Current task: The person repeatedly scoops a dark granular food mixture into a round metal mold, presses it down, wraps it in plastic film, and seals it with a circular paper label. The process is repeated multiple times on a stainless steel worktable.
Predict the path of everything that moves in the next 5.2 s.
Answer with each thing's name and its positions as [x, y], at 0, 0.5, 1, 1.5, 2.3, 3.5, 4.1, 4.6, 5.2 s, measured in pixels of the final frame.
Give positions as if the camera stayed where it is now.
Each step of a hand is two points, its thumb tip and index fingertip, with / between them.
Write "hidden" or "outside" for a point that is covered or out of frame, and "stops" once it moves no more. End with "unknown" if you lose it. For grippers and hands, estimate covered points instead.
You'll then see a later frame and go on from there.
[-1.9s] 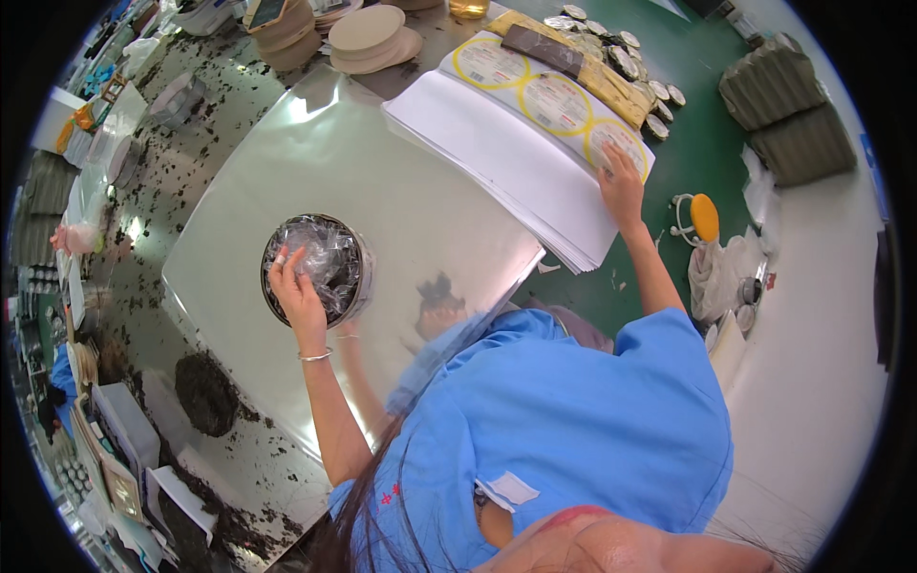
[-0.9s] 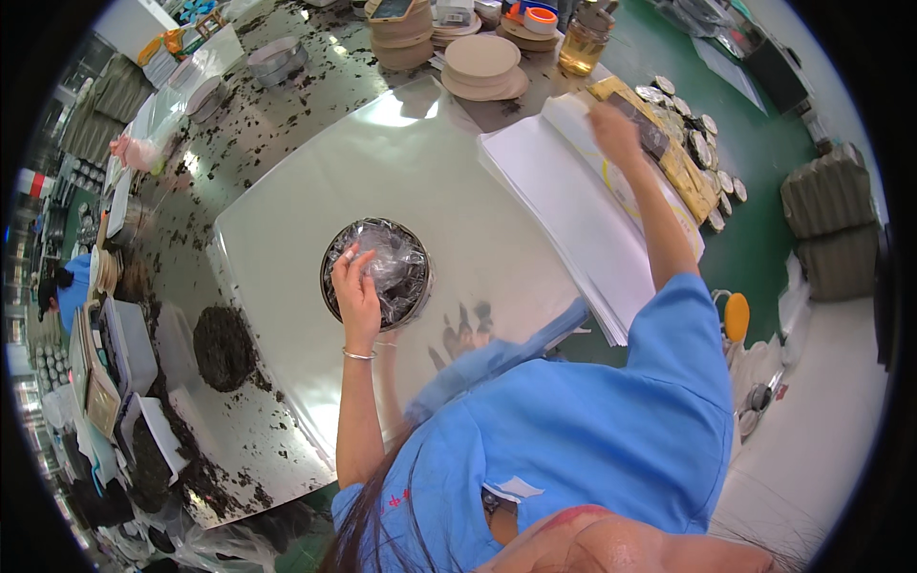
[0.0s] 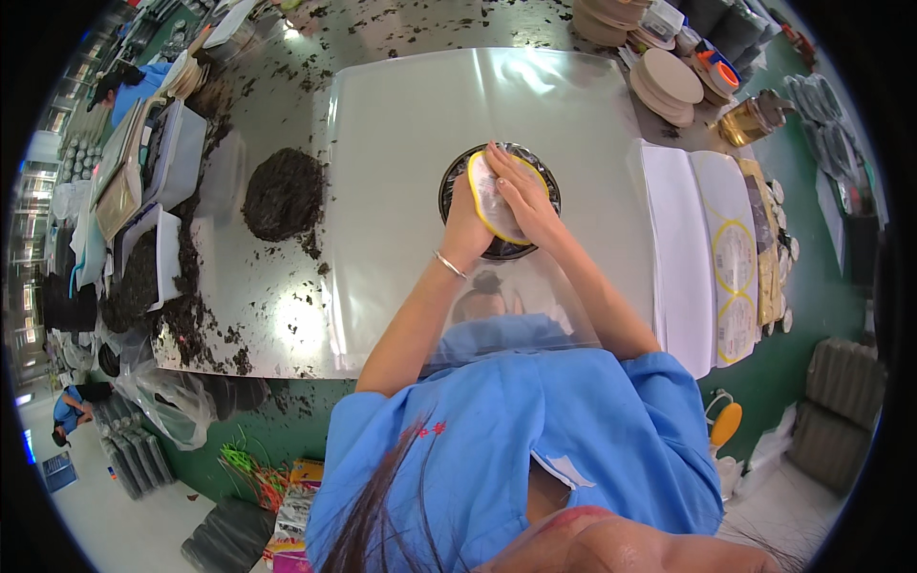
film-wrapped dark round cake: [500, 201] [497, 200] [498, 205] [578, 153] hidden hidden hidden hidden hidden
round yellow-rimmed label: [506, 196] [494, 200] [502, 205] [582, 157] hidden hidden hidden hidden hidden
round metal ring mold: [500, 205] [500, 205] [497, 213] [501, 201] [551, 225] [505, 208] stops
dark dried seaweed disc: [284, 193] [284, 193] [284, 193] [284, 193] [284, 193] [284, 193] [271, 195] [467, 163] [481, 172]
left hand: [506, 192]/[504, 173] [459, 180]/[450, 163] [440, 182]/[454, 180] [441, 189]/[428, 180] [556, 283]/[542, 259] [409, 211]/[395, 179] [268, 199]/[262, 192] [476, 219]/[473, 183] [441, 176]/[438, 146]
right hand: [505, 183]/[491, 152] [479, 204]/[490, 157] [537, 181]/[546, 155] [618, 160]/[624, 132] [600, 274]/[592, 252] [671, 104]/[678, 87] [675, 83]/[675, 76] [516, 187]/[533, 188] [520, 199]/[507, 157]

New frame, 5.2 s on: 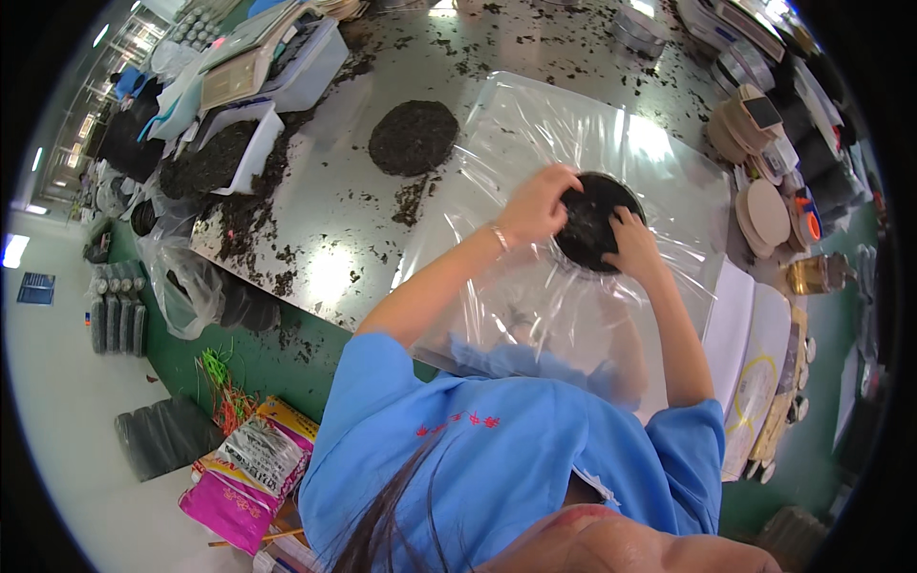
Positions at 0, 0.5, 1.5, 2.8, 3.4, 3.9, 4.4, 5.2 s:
clear plastic film sheet: [573, 244] [579, 258] [579, 258] [587, 253] [623, 236] [600, 247] [604, 263] [594, 258]
dark dried seaweed disc: [596, 221] [603, 251] hidden hidden hidden hidden hidden hidden
dark dried seaweed disc: [414, 138] [475, 95] [599, 250] [598, 247] [604, 256] [600, 257] [603, 262] [596, 258]
left hand: [554, 207]/[565, 181] [452, 127]/[455, 113] [601, 299]/[639, 258] [601, 399]/[627, 381] [621, 261]/[623, 231] [583, 280]/[611, 238] [600, 246]/[613, 244] [601, 255]/[611, 245]
right hand: [607, 259]/[612, 218] [624, 223]/[651, 178] [625, 311]/[622, 290] [567, 283]/[593, 261] [588, 292]/[597, 292] [604, 260]/[616, 242] [599, 269]/[638, 247] [683, 325]/[711, 307]

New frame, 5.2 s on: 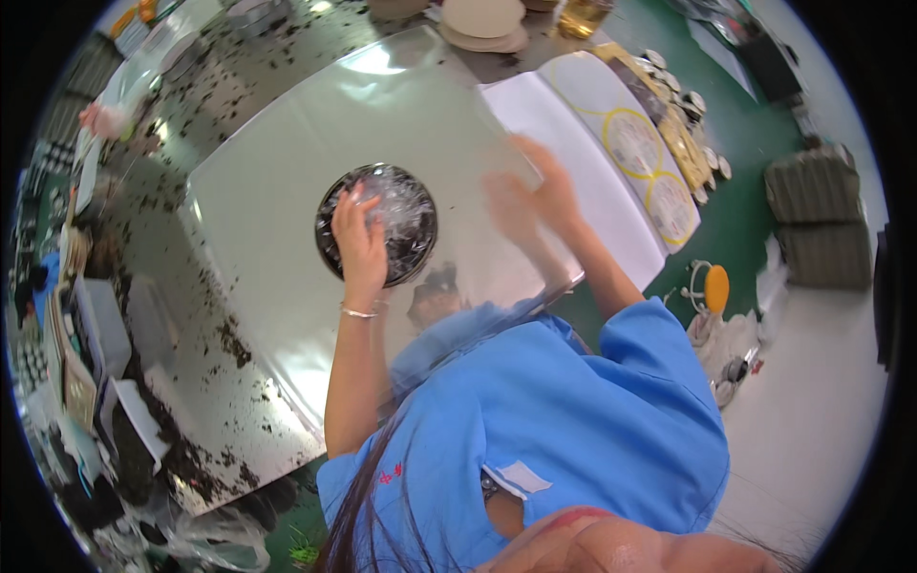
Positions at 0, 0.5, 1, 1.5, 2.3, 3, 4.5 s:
round yellow-rimmed label: [630, 143] [630, 143] [639, 143] [637, 142] [589, 61] [370, 221] outside
clear plastic film sheet: [383, 219] [389, 216] [389, 215] [386, 216] [382, 217] [384, 224] outside
dark dried seaweed disc: [377, 223] [382, 222] [383, 222] [379, 223] [379, 223] [387, 221] outside
left hand: [378, 217]/[377, 200] [372, 218]/[375, 204] [373, 217]/[374, 203] [376, 214]/[377, 200] [383, 215]/[369, 202] [363, 214]/[354, 193] [283, 247]/[260, 254]
right hand: [508, 182]/[516, 142] [623, 171]/[619, 157] [626, 173]/[625, 164] [627, 171]/[626, 166] [609, 148]/[587, 105] [369, 217]/[344, 179] [598, 43]/[566, 26]

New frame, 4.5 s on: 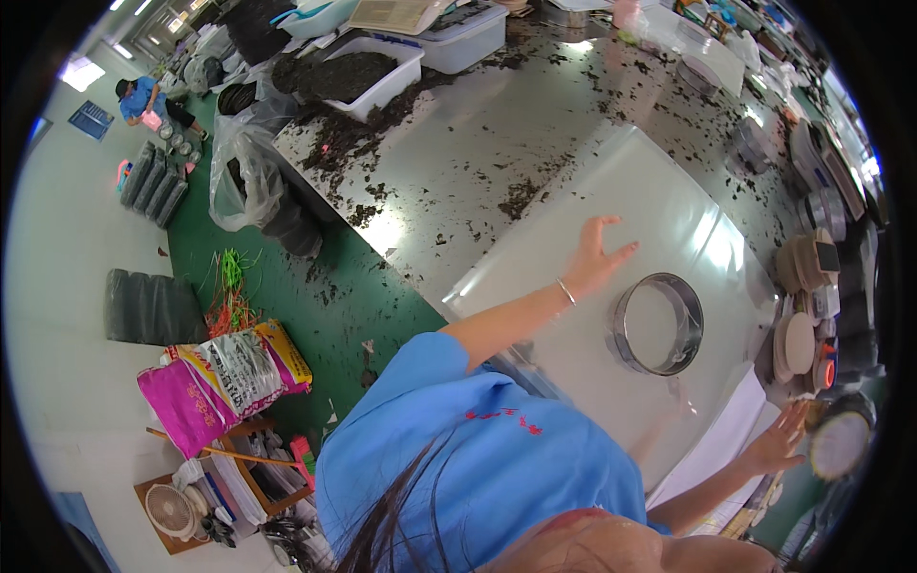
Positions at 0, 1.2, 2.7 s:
bunch of dark seaweed discs: hidden [336, 2] [353, 74]
left hand: [633, 248]/[614, 222] [336, 23]/[320, 16] [358, 86]/[351, 86]
right hand: [803, 432]/[806, 405] [753, 384]/[755, 372] [731, 354]/[729, 343]

